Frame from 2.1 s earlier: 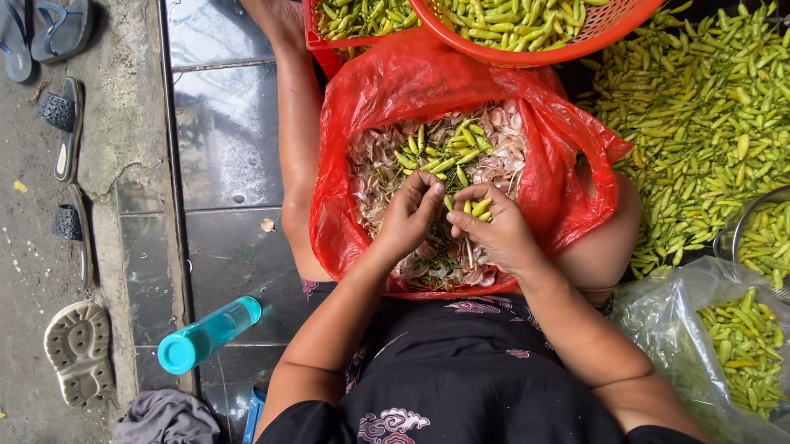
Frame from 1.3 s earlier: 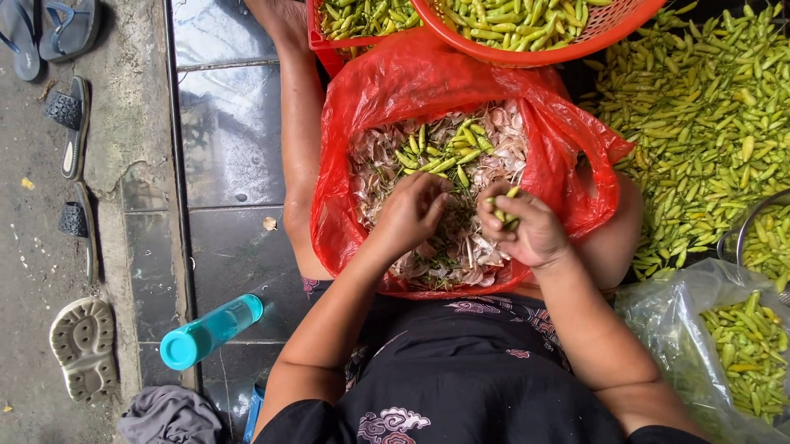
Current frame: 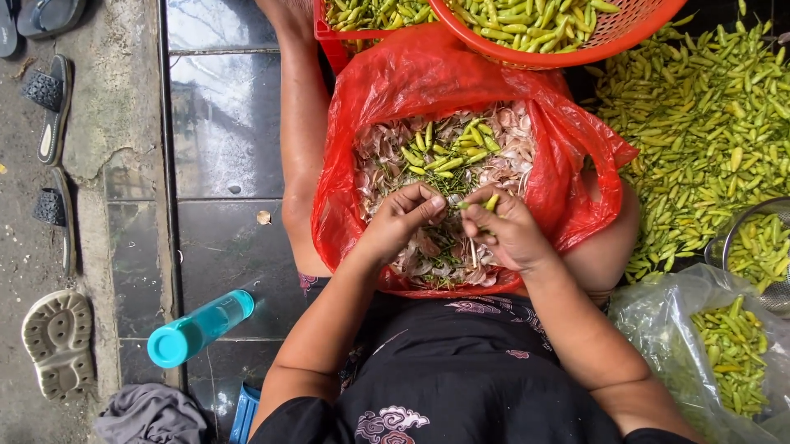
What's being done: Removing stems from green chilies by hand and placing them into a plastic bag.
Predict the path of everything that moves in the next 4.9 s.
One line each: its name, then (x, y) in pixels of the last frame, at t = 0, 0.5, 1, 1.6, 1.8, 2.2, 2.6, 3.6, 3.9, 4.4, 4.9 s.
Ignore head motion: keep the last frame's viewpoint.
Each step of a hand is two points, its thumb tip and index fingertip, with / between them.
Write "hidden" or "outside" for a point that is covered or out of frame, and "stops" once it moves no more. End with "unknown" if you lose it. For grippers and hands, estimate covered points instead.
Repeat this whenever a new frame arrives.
handful of green chilies: (485, 206) (514, 211) (483, 202) (496, 217) (501, 214) (495, 212) (486, 214) (489, 215) (487, 215) (470, 224) (486, 222)
left hand: (443, 203)/(442, 207) (455, 179)/(448, 178) (450, 197)/(449, 197) (438, 204)/(450, 191) (461, 173)/(461, 164) (451, 177)/(443, 168) (459, 198)/(459, 193) (443, 171)/(435, 162) (441, 173)/(436, 169) (441, 213)/(443, 211) (423, 199)/(426, 191)
right hand: (471, 209)/(469, 204) (526, 185)/(504, 189) (465, 205)/(470, 189) (499, 194)/(490, 197) (511, 178)/(490, 191) (502, 181)/(482, 189) (471, 199)/(472, 191) (489, 192)/(482, 195) (483, 192)/(476, 192) (465, 207)/(457, 207) (488, 204)/(479, 205)

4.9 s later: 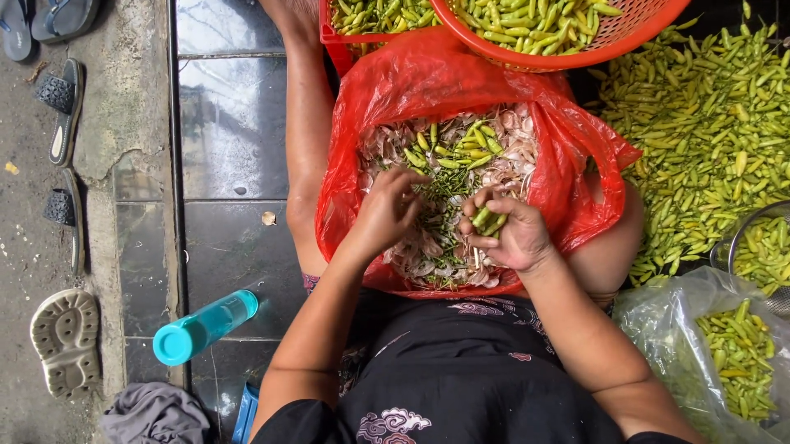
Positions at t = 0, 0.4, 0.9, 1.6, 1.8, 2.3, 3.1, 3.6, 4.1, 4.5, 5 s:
handful of green chilies: (488, 220) (486, 217) (483, 222) (472, 212) (480, 210) (490, 213) (474, 215) (538, 58) hidden hidden hidden
left hand: (426, 196)/(428, 188) (417, 165)/(418, 162) (414, 166)/(411, 158) (429, 186)/(428, 200) (422, 185)/(421, 195) (424, 180)/(418, 172) (432, 201)/(432, 206) (410, 165)/(419, 148) (426, 168)/(423, 161) (439, 195)/(432, 167) (443, 217)/(449, 219)
right hand: (490, 202)/(481, 202) (489, 190)/(480, 200) (482, 196)/(475, 202) (457, 201)/(457, 199) (474, 197)/(471, 199) (493, 190)/(483, 189) (465, 200)/(462, 201) (549, 23)/(531, 20) (506, 123)/(516, 87) (431, 208)/(438, 185) (450, 207)/(446, 203)

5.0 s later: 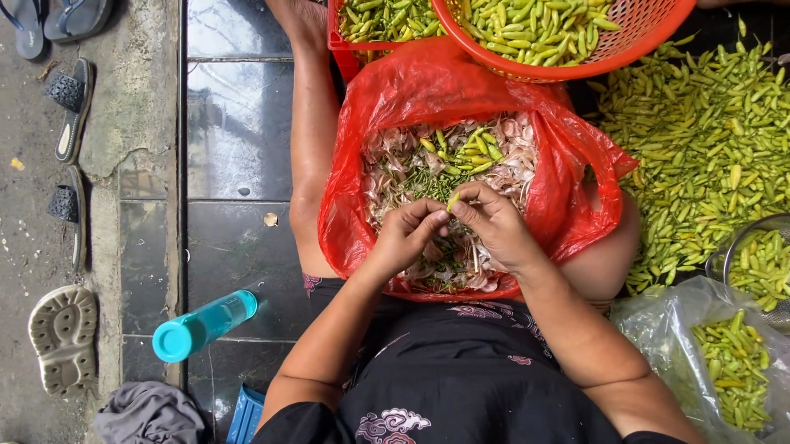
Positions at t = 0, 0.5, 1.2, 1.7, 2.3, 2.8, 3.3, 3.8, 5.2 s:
handful of green chilies: (453, 201) (489, 186) (476, 194) (482, 199) (490, 206) (460, 199) (490, 196) (471, 191) (501, 199)
left hand: (445, 215)/(452, 218) (435, 200)/(439, 188) (433, 187)/(428, 181) (437, 197)/(437, 199) (437, 157)/(425, 154) (445, 211)/(440, 209) (430, 161)/(426, 150) (443, 196)/(439, 192) (427, 178)/(427, 165)
right hand: (453, 206)/(448, 202) (482, 188)/(486, 185) (462, 197)/(458, 184) (454, 211)/(452, 202) (487, 193)/(480, 188) (466, 190)/(461, 192) (499, 176)/(486, 177) (465, 188)/(465, 181) (510, 176)/(498, 177)

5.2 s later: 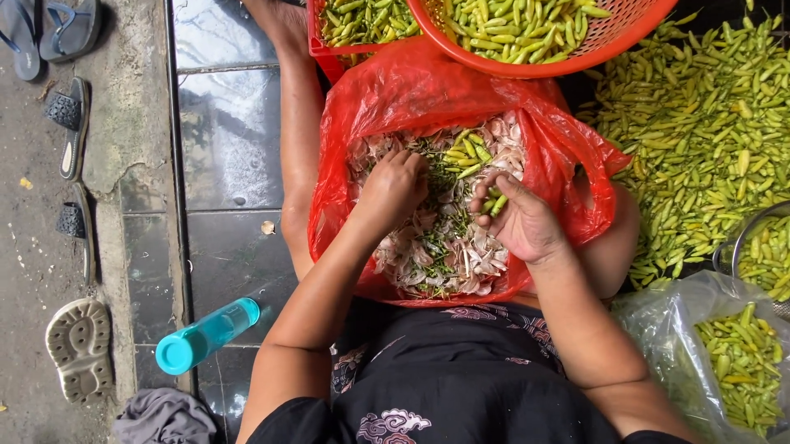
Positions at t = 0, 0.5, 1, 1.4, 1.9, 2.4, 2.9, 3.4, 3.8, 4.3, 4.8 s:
handful of green chilies: (494, 202) (465, 210) (473, 215) (499, 209) (469, 207) (473, 210) (497, 202) (481, 203) (467, 217) (508, 202) (499, 205)
left hand: (421, 183)/(420, 170) (436, 205)/(433, 202) (423, 204)/(429, 193) (439, 169)/(430, 164) (436, 211)/(432, 215) (430, 221)/(431, 219) (444, 152)/(442, 151) (448, 209)/(444, 208) (446, 233)/(444, 231) (439, 180)/(433, 167) (448, 181)/(443, 181)
right hand: (502, 179)/(490, 180) (440, 212)/(444, 199) (476, 211)/(465, 198) (511, 188)/(492, 190) (464, 194)/(460, 192) (474, 189)/(466, 197) (503, 185)/(497, 180) (477, 193)/(477, 186) (470, 198)/(462, 206) (514, 175)/(499, 176) (488, 180)/(482, 171)

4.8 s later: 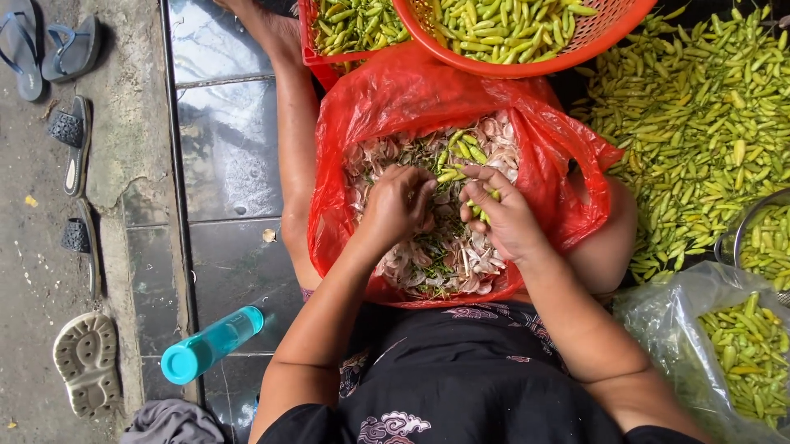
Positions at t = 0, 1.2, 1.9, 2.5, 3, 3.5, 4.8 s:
handful of green chilies: (484, 207) (493, 202) (461, 205) (471, 226) (475, 207) (467, 211) (484, 215)
left hand: (434, 186)/(429, 185) (443, 154)/(433, 146) (426, 192)/(424, 201) (445, 144)/(443, 132) (440, 162)/(428, 164) (426, 195)/(427, 202) (437, 175)/(433, 169)
right hand: (471, 183)/(466, 174) (490, 172)/(479, 177) (432, 207)/(438, 194) (469, 203)/(458, 203) (459, 195)/(461, 187) (454, 195)/(453, 195) (478, 191)/(476, 188)

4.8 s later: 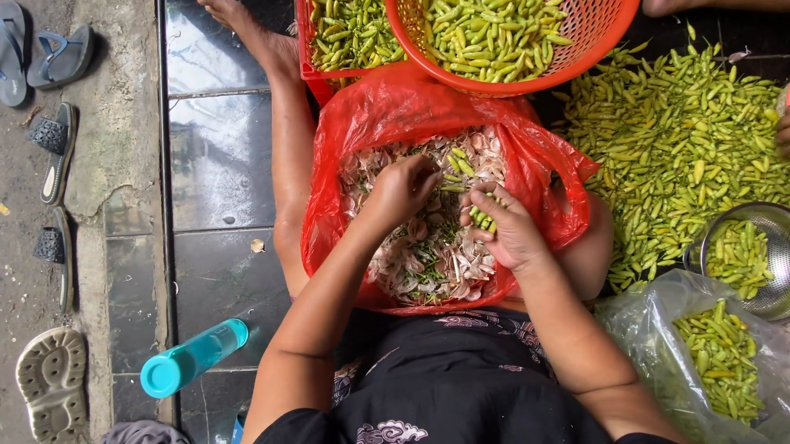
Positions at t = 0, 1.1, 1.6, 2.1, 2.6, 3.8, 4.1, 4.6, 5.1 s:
handful of green chilies: (483, 217) (506, 212) (497, 211) (469, 212) (472, 216) (477, 219) (475, 218) (507, 216) (489, 217)
left hand: (438, 179)/(434, 173) (451, 168)/(452, 168) (453, 167)/(452, 162) (441, 206)/(439, 203) (438, 208)/(437, 213) (452, 188)/(444, 185) (452, 206)/(450, 208) (444, 176)/(450, 165) (446, 184)/(439, 176)
right hand: (477, 194)/(475, 192) (514, 190)/(502, 192) (499, 183)/(487, 190) (460, 196)/(458, 189) (462, 202)/(460, 202) (472, 198)/(469, 196) (458, 209)/(461, 203) (513, 196)/(504, 193) (488, 193)/(478, 188)

